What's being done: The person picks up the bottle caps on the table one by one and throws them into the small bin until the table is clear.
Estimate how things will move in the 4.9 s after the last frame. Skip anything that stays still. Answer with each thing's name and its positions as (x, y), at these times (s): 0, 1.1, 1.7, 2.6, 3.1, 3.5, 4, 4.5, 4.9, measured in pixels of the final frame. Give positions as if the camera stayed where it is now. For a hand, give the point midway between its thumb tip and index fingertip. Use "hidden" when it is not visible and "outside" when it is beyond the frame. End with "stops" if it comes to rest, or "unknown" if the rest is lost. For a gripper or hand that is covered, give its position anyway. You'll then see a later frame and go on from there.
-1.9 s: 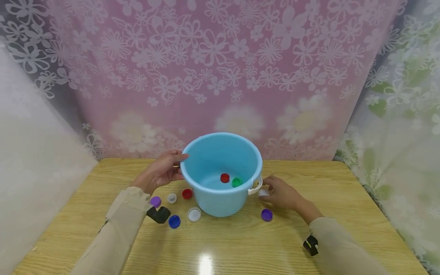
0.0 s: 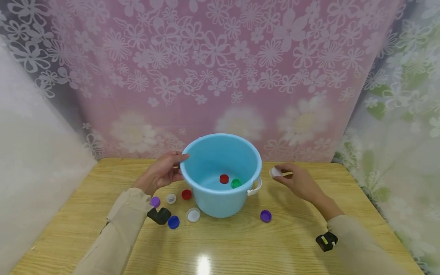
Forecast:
white bottle cap: (276, 173) (249, 142) (228, 149) (225, 156) (225, 157) (226, 186) stops
right hand: (279, 172) (252, 142) (231, 150) (229, 156) (229, 157) (229, 157) (238, 144) (269, 147) (279, 175)

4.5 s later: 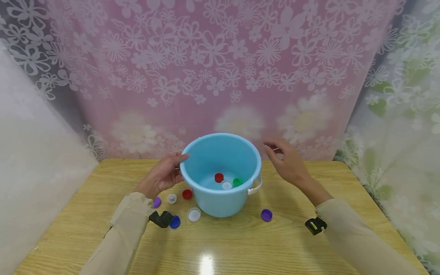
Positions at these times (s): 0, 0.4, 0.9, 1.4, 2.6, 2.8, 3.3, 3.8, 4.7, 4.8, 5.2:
dark purple bottle cap: (266, 215) (266, 215) (266, 215) (266, 215) (271, 203) (277, 190) (285, 155) (260, 139) (231, 147) (229, 148) (226, 152)
right hand: (268, 146) (279, 174) (271, 202) (265, 212) (272, 203) (278, 190) (286, 154) (261, 140) (232, 150) (230, 151) (227, 155)

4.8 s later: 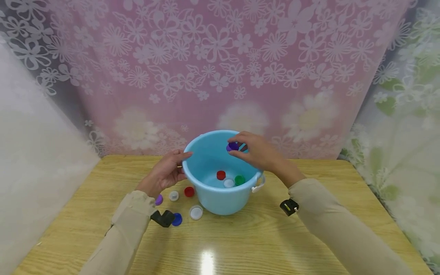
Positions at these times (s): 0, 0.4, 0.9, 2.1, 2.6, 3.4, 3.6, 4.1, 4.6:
dark purple bottle cap: (233, 147) (230, 150) (229, 157) hidden hidden hidden hidden hidden hidden
left hand: (196, 154) (196, 155) (196, 155) (197, 154) (197, 155) (196, 156) (195, 155) (177, 165) (163, 189)
right hand: (233, 149) (230, 153) (230, 154) (265, 140) (259, 147) stops

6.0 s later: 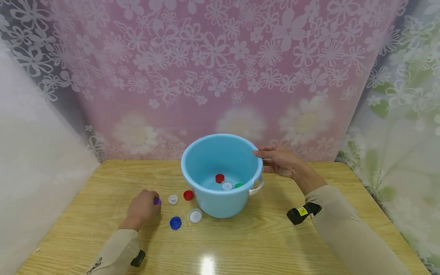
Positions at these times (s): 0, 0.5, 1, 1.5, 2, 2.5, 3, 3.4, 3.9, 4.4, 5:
light purple bottle cap: (157, 201) (153, 196) (154, 159) (179, 136) (218, 146) (227, 158) (228, 164) (215, 186) stops
left hand: (164, 202) (161, 195) (161, 158) (187, 136) (226, 147) (236, 159) (236, 167) (232, 162) (205, 144) (176, 156) (178, 191)

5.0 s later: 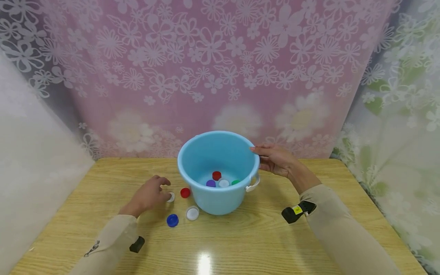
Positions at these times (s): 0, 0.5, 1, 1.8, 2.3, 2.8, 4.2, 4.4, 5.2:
small white bottle cap: (170, 197) (170, 196) (169, 196) (167, 193) (153, 169) (162, 144) (214, 163) (215, 164) (216, 183)
left hand: (175, 189) (177, 194) (177, 196) (175, 192) (163, 168) (171, 145) (224, 165) stops

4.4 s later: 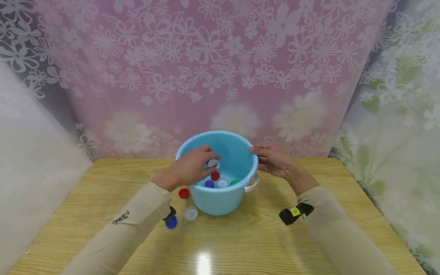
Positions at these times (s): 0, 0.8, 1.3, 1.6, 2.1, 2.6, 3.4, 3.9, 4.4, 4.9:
small white bottle cap: (213, 164) (215, 183) hidden hidden hidden hidden hidden hidden hidden hidden
blue bottle cap: (171, 222) (171, 222) (171, 222) (171, 222) (171, 222) (173, 221) (171, 222) (156, 191) (159, 131) (208, 124)
left hand: (223, 165) (222, 166) (200, 148) (169, 158) (180, 214) (182, 219) (179, 223) (167, 190) (170, 132) (216, 127)

